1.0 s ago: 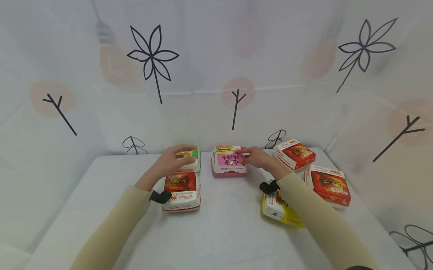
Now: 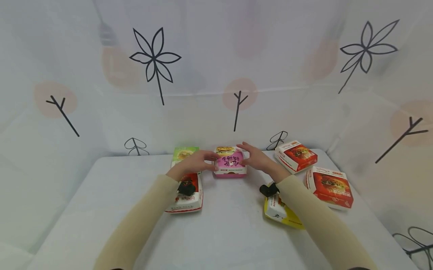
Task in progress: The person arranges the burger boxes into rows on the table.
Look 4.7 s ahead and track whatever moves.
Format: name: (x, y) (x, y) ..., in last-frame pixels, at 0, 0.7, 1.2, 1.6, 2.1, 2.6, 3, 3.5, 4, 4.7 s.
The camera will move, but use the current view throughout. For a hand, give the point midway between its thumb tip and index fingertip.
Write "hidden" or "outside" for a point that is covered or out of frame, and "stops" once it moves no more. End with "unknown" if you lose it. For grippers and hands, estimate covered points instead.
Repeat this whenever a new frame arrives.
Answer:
left hand: (226, 164) (227, 165) (226, 165) (226, 163) (227, 162) (225, 168) (227, 166) (232, 160) (238, 159) (236, 157)

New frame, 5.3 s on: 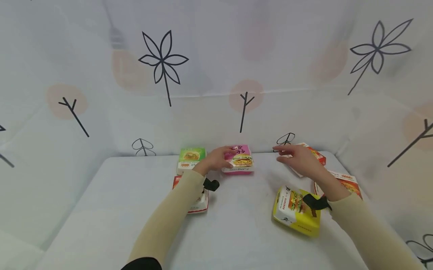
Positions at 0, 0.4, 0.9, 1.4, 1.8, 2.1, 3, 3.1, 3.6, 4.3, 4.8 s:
yellow burger box: (297, 211) (297, 211) (298, 209) (289, 209) (277, 205) (265, 201) (243, 195) stops
right hand: (281, 156) (306, 178) (315, 196) (305, 199) (292, 195) (279, 191) (256, 183) stops

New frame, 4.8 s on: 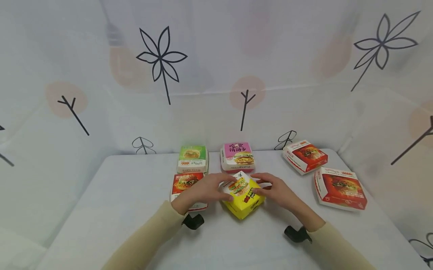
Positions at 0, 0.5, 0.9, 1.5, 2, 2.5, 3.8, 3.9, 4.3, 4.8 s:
left hand: (241, 191) (246, 189) (247, 191) (247, 198) (242, 197) (237, 191) (249, 190) stops
right hand: (258, 183) (255, 184) (251, 183) (250, 185) (254, 185) (260, 188) (261, 193) (262, 194) (265, 195) (257, 185)

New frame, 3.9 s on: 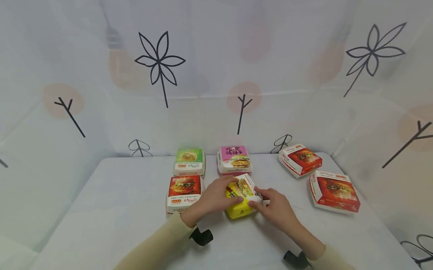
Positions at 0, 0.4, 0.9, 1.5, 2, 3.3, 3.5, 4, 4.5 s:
right hand: (258, 197) (261, 198) (253, 188) (253, 190) (254, 191) (260, 199) (259, 199) (259, 201) (286, 179)

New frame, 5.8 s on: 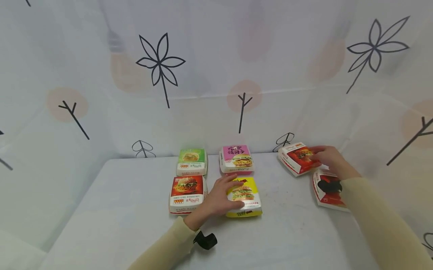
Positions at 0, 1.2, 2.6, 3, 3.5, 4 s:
red and white burger box: (300, 158) (279, 159) (279, 158) (280, 158) stops
left hand: (250, 194) (257, 173) (283, 161) (281, 161) stops
right hand: (318, 155) (296, 156) (296, 156) (299, 154) (295, 151) (295, 155)

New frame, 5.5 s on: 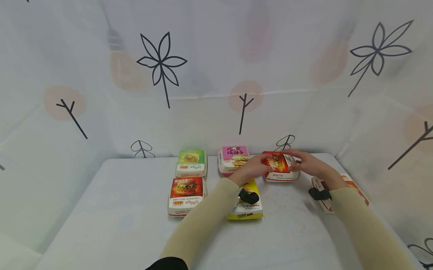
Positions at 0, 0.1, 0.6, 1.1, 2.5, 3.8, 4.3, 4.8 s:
right hand: (291, 161) (291, 161) (290, 163) (290, 163) (293, 165) (309, 163) (344, 170) (365, 185)

